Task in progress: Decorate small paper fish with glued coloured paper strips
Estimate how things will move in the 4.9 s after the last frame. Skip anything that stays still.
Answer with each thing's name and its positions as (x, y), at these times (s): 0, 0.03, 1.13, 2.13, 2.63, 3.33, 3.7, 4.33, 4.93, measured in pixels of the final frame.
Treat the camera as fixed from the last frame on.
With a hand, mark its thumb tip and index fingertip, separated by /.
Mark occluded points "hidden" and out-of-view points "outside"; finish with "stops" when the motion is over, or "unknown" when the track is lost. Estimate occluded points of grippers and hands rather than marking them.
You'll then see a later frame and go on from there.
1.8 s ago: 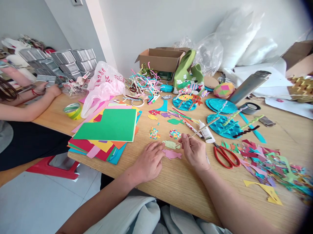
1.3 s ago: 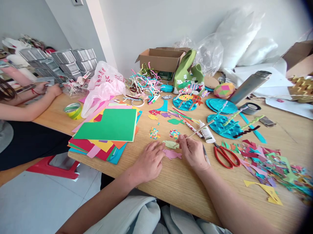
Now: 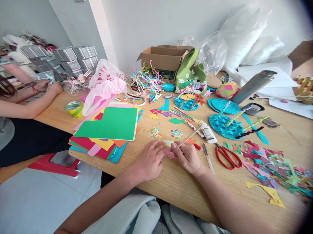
thin wooden stick: (186, 139) (186, 139) (186, 138) (197, 132) (199, 136) (190, 137) (191, 136) (198, 134) (195, 136)
right hand: (172, 145)/(173, 157) (172, 145)/(173, 157) (172, 144)/(173, 155) (182, 134)/(180, 144) (186, 136)/(180, 145) (176, 141)/(177, 152) (176, 140)/(175, 151) (183, 135)/(181, 146) (180, 139)/(177, 150)

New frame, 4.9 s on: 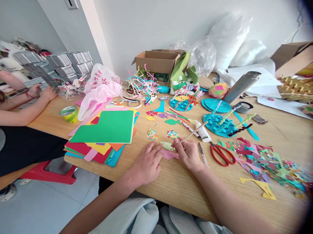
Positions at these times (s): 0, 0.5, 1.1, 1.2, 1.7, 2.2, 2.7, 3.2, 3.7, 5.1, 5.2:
thin wooden stick: (189, 136) (185, 137) (190, 135) (194, 134) (191, 135) (185, 138) (183, 139) (191, 134) (193, 137) (184, 138) (184, 138)
right hand: (175, 139)/(173, 151) (171, 142)/(171, 153) (175, 139)/(173, 149) (179, 136)/(174, 145) (175, 137)/(174, 148) (172, 144)/(174, 155) (170, 145)/(173, 158) (177, 137)/(176, 147) (177, 140)/(176, 153) (171, 144)/(174, 155) (171, 144)/(174, 156)

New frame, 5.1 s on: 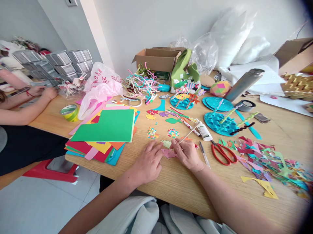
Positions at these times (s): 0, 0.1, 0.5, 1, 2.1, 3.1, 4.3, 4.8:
thin wooden stick: (185, 137) (185, 137) (185, 136) (191, 137) (199, 134) (196, 140) stops
right hand: (172, 142)/(175, 154) (172, 142)/(175, 154) (172, 142)/(176, 154) (177, 137)/(175, 150) (183, 136)/(177, 146) (181, 142)/(177, 151) (176, 140)/(173, 148) (178, 140)/(173, 147)

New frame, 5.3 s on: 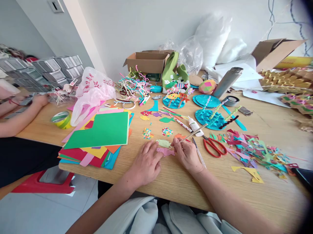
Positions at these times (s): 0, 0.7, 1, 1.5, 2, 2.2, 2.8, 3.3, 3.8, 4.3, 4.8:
thin wooden stick: (188, 136) (187, 137) (186, 137) (182, 136) (191, 136) (197, 136) (186, 140) (186, 140) (189, 137) (176, 123) (173, 124)
right hand: (174, 139)/(171, 149) (173, 140)/(172, 152) (173, 141)/(172, 152) (167, 137)/(165, 143) (174, 136)/(170, 144) (178, 139)/(173, 147) (173, 143)/(171, 153) (173, 144)/(174, 155) (172, 137)/(168, 145) (165, 128)/(165, 137) (162, 129)/(162, 138)

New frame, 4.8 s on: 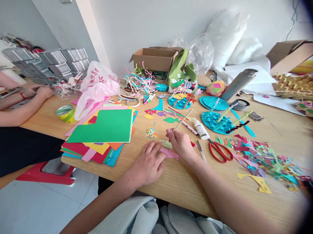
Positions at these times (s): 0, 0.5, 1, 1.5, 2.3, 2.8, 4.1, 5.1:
thin wooden stick: (179, 125) (196, 124) (197, 174) (217, 168) (195, 142) (195, 142) (195, 143) (190, 129)
right hand: (168, 129)/(167, 138) (180, 129)/(175, 137) (184, 156)/(176, 150) (190, 150)/(181, 146) (180, 144)/(176, 151) (179, 146)/(176, 153) (179, 146)/(176, 155) (176, 135)/(176, 143)

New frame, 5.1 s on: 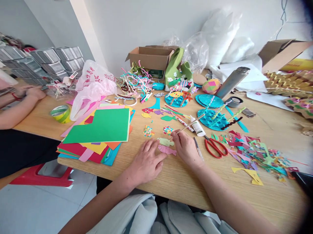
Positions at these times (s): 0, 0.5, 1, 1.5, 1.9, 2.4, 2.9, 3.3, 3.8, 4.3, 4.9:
thin wooden stick: (186, 127) (198, 127) (184, 136) (184, 136) (199, 132) (201, 131) (189, 135) (187, 134) (193, 132) (189, 134) (189, 135)
right hand: (172, 133)/(173, 140) (179, 133)/(175, 138) (172, 144)/(176, 153) (172, 144)/(175, 153) (181, 138)/(178, 145) (183, 137)/(181, 145) (177, 141)/(181, 151) (176, 141)/(178, 151) (178, 139)/(177, 148) (174, 139)/(172, 145) (177, 140)/(179, 149)

